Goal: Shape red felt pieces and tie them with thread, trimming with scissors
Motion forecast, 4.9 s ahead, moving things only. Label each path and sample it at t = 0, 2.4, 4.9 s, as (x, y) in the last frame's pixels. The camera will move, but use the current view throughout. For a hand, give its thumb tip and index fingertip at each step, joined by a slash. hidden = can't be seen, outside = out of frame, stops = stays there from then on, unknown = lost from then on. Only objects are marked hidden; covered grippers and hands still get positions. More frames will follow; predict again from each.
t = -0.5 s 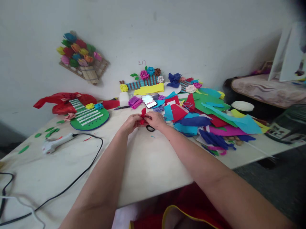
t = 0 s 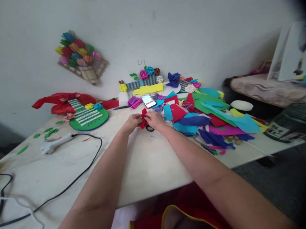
left hand: (145, 121)/(145, 119) (144, 113)/(143, 114) (140, 109)/(139, 109)
right hand: (145, 118)/(144, 118) (142, 118)/(141, 117) (139, 115)/(140, 118)

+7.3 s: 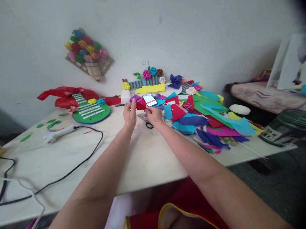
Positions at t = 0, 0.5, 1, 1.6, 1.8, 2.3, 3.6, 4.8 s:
red felt flower piece: (141, 107) (141, 110) (143, 110) (142, 111) (142, 111) (141, 113) (147, 109) (145, 110)

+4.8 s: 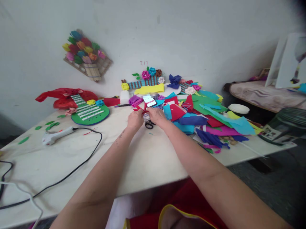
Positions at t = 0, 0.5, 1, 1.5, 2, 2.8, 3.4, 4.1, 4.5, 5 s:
red felt flower piece: (144, 110) (145, 112) (144, 113) (145, 115) (145, 113) (144, 117) (143, 116) (145, 115) stops
left hand: (142, 114)/(143, 113) (144, 115)/(145, 116) (143, 117)/(144, 117) (143, 117)/(144, 118) (143, 116)/(143, 118) (144, 120)/(143, 123) (143, 119)/(143, 121) stops
right hand: (148, 112)/(146, 111) (149, 113)/(147, 113) (147, 114)/(146, 114) (147, 115)/(147, 116) (147, 114)/(146, 114) (147, 118)/(145, 118) (147, 116)/(145, 116) (147, 118)/(144, 115) (147, 120)/(146, 120) (145, 121)/(147, 118)

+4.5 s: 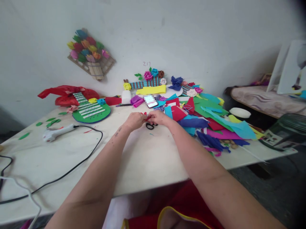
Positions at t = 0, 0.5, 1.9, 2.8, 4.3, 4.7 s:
red felt flower piece: (146, 116) (147, 115) (145, 112) stops
left hand: (147, 120)/(145, 120) (146, 119)/(145, 120) (144, 117)/(144, 118) (141, 113)/(141, 113) unknown
right hand: (149, 121)/(147, 121) (146, 121)/(148, 119) (149, 116)/(150, 118) (147, 113)/(147, 112) stops

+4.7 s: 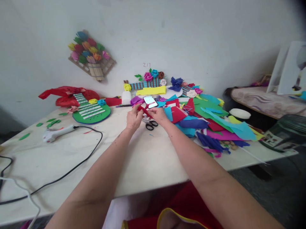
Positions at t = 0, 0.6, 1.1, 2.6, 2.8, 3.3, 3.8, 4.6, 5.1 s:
left hand: (141, 112)/(141, 105) (140, 115)/(142, 108) (141, 116)/(144, 111) (142, 117)/(145, 111) (142, 117)/(143, 108) (138, 112)/(135, 105) (145, 114)/(140, 108) (144, 115)/(143, 113) (145, 115)/(145, 113)

